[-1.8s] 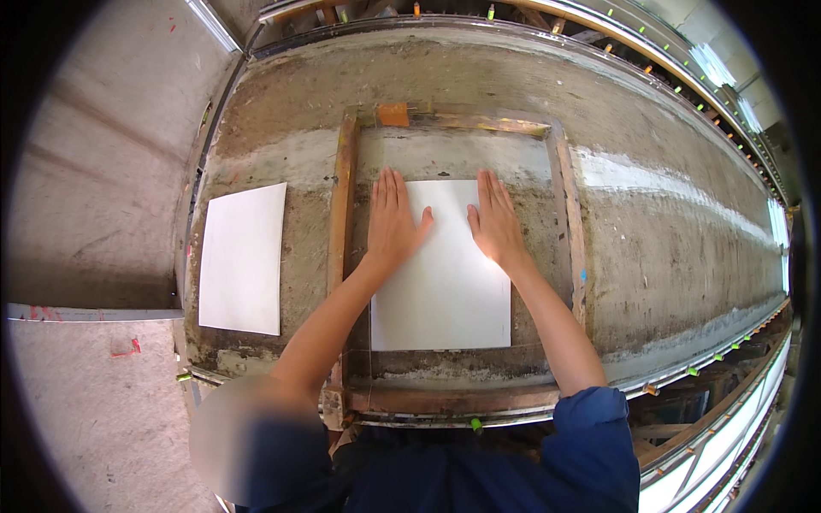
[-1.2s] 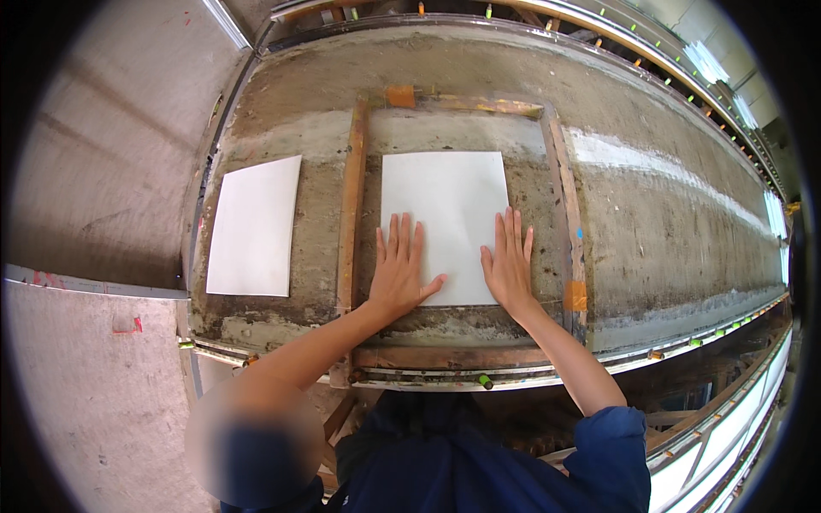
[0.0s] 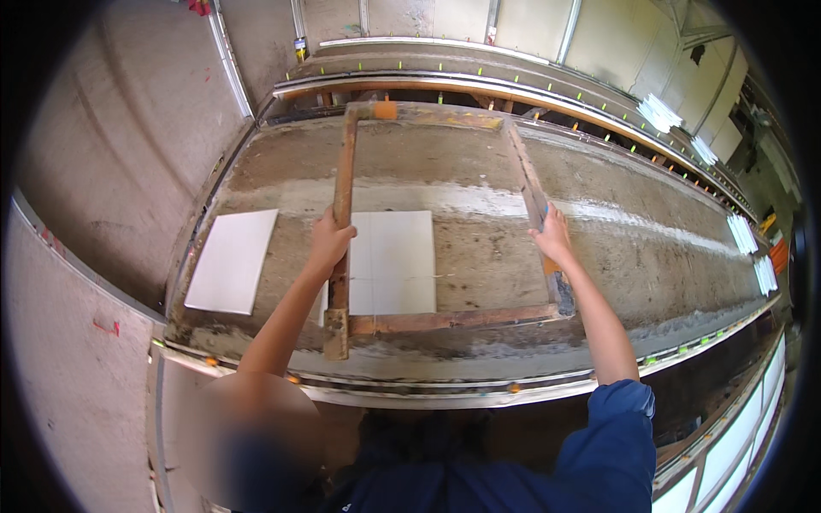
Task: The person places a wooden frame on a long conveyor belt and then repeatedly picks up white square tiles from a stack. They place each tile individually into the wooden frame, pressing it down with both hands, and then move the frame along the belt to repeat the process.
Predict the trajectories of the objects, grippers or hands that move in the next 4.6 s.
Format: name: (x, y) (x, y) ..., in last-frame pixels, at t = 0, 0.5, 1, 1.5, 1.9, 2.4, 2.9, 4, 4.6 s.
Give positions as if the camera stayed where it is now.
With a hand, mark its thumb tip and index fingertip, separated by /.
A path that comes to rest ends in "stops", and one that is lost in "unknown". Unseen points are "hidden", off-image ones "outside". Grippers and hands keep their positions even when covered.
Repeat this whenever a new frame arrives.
wooden frame: (443, 215) (512, 254) (525, 272) (545, 276) (546, 272) (549, 279) (551, 272) (577, 251) (577, 251)
left hand: (353, 231)/(341, 213) (440, 270)/(420, 245) (449, 289)/(430, 261) (473, 294)/(456, 264) (479, 292)/(457, 262) (485, 298)/(462, 267) (481, 295)/(462, 263) (705, 350)/(713, 337) (725, 332)/(729, 320)
right hand: (530, 231)/(549, 199) (574, 272)/(586, 251) (585, 284)/(596, 269) (602, 286)/(614, 270) (603, 284)/(615, 268) (607, 289)/(618, 272) (602, 286)/(615, 270) (718, 353)/(723, 346) (731, 332)/(734, 325)

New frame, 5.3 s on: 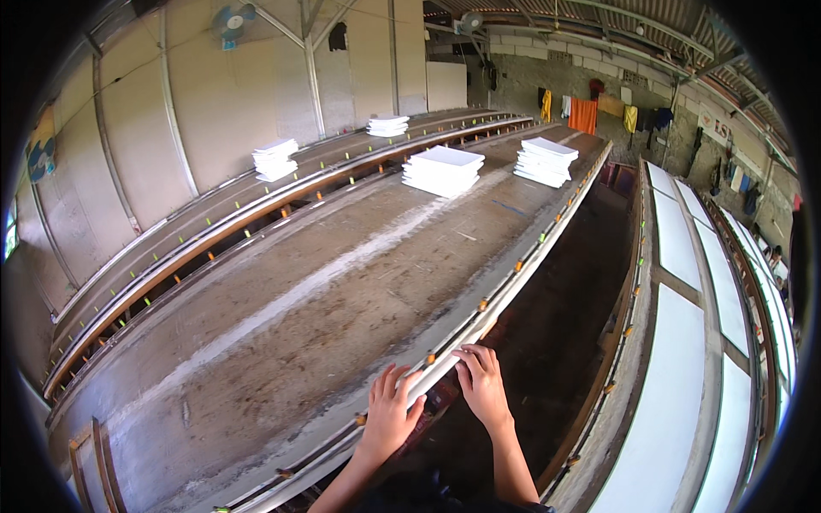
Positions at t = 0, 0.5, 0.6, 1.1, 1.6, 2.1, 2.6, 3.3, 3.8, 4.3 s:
white square tile: (549, 147) (549, 147) (549, 147) (549, 147) (549, 147) (549, 147) (549, 147) (553, 147) (531, 157) (499, 201)
left hand: (424, 399)/(420, 374) (476, 319)/(471, 297) (478, 307)/(472, 287) (521, 253)/(514, 238) (538, 226)/(531, 215) (546, 205)/(538, 196) (557, 170)/(550, 165) (558, 166)/(549, 162) (544, 178)/(527, 178) (518, 219)/(503, 221)
right hand: (460, 368)/(458, 352) (496, 296)/(493, 283) (501, 285)/(498, 273) (536, 235)/(532, 226) (548, 215)/(544, 207) (552, 196)/(547, 191) (572, 160)/(570, 155) (570, 156)/(570, 150) (559, 166)/(553, 154) (517, 196)/(501, 196)

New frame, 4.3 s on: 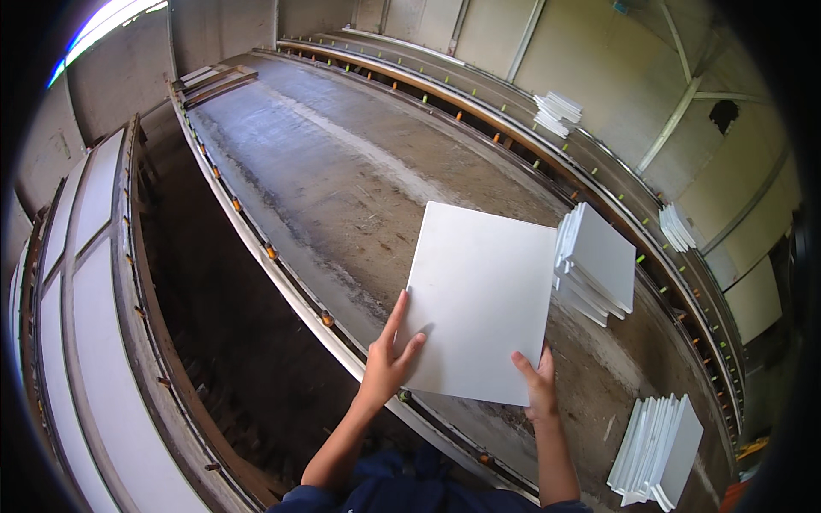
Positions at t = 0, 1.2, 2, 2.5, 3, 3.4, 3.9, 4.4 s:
white square tile: (477, 303) (270, 160) (251, 127) (213, 118) (220, 102) (220, 92) (204, 88) (214, 83)
left hand: (425, 334)/(401, 289) (230, 191)/(226, 176) (218, 149)/(217, 136) (189, 139)/(189, 131) (196, 118)/(198, 110) (200, 106)/(202, 97) (187, 100)/(190, 94) (197, 89)/(201, 83)
right hand: (513, 353)/(523, 332) (291, 190)/(310, 177) (263, 149)/(279, 143) (220, 132)/(234, 128) (226, 117)/(238, 114) (222, 105)/(235, 103) (202, 98)/(214, 96) (221, 87)/(230, 87)

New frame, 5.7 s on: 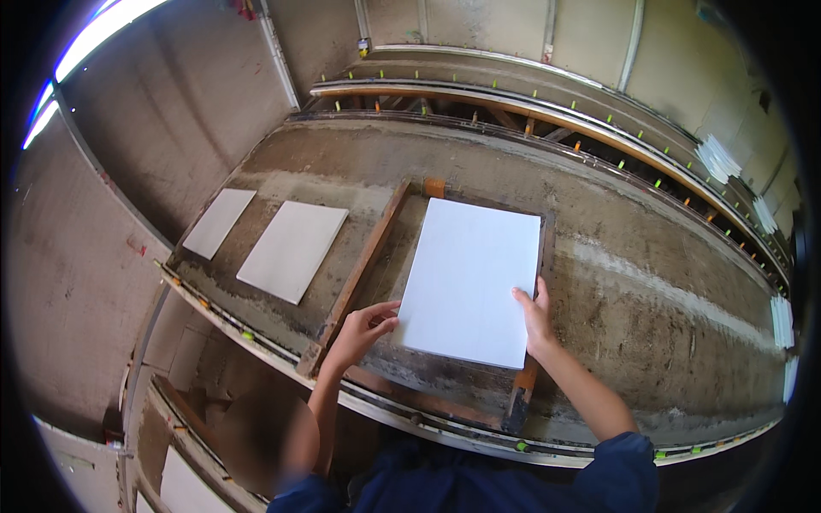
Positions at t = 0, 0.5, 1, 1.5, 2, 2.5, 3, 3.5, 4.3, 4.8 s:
white square tile: (470, 281) (461, 277) (448, 293) (445, 296) (437, 293) stops
left hand: (397, 320)/(399, 302) (374, 290)/(383, 275) (387, 285)/(384, 276) (387, 292)/(387, 281) (387, 298)/(389, 287) (383, 303)/(383, 297) (381, 305)/(389, 287) (379, 303)/(387, 286) (385, 307)/(394, 288) (413, 305)/(411, 272)
right hand: (514, 288)/(525, 277) (503, 284)/(528, 267) (485, 300)/(512, 285) (483, 302)/(510, 286) (480, 303)/(505, 286) (476, 301)/(507, 285) (478, 302)/(501, 293) (476, 285)/(502, 272) (481, 303)/(501, 288) (440, 320)/(454, 294)

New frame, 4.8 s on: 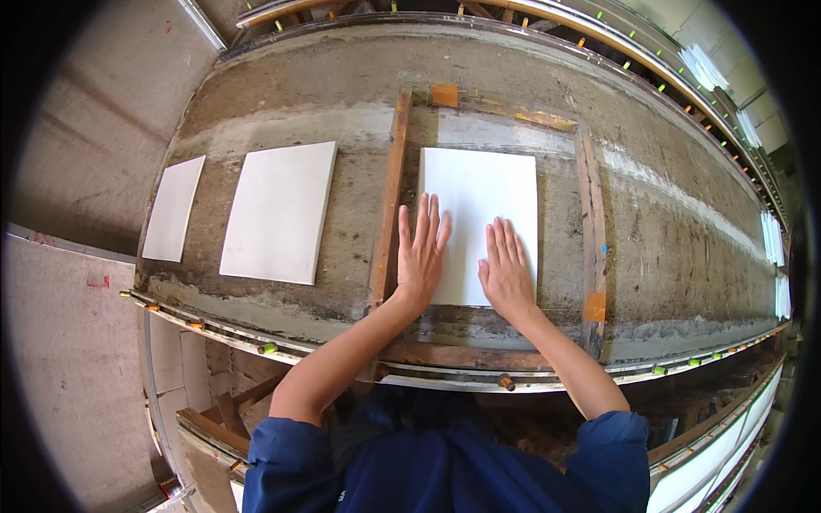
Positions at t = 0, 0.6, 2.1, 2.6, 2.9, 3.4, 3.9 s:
left hand: (447, 246)/(438, 208) (468, 182)/(461, 150) (477, 266)/(446, 215) (476, 203)/(428, 163) (481, 192)/(464, 153) (475, 192)/(436, 153) (478, 268)/(458, 219)
right hand: (483, 258)/(494, 225) (474, 183)/(471, 154) (489, 256)/(505, 219) (507, 185)/(519, 157) (484, 186)/(483, 156) (501, 176)/(519, 147) (481, 254)/(489, 217)

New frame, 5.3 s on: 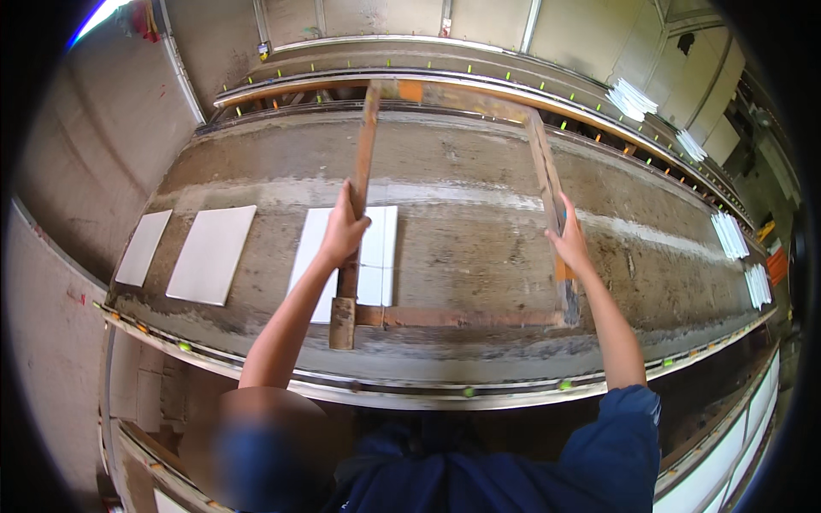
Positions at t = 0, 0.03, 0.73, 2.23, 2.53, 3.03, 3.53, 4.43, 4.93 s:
wooden frame: (455, 208) (467, 213) (500, 273) (524, 262) stops
left hand: (361, 219)/(340, 179) (381, 228)/(359, 188) (424, 290)/(404, 253) (532, 338)/(521, 298) (644, 352)/(651, 332) (666, 365)/(673, 346) (692, 361)/(697, 343) (724, 336)/(729, 322) (732, 329)/(734, 317)
right hand: (544, 233)/(559, 193) (553, 241)/(567, 201) (567, 289)/(582, 265) (613, 319)/(617, 289) (664, 346)/(674, 330) (679, 353)/(687, 342) (703, 353)/(706, 346) (729, 335)/(732, 330) (736, 323)/(738, 317)

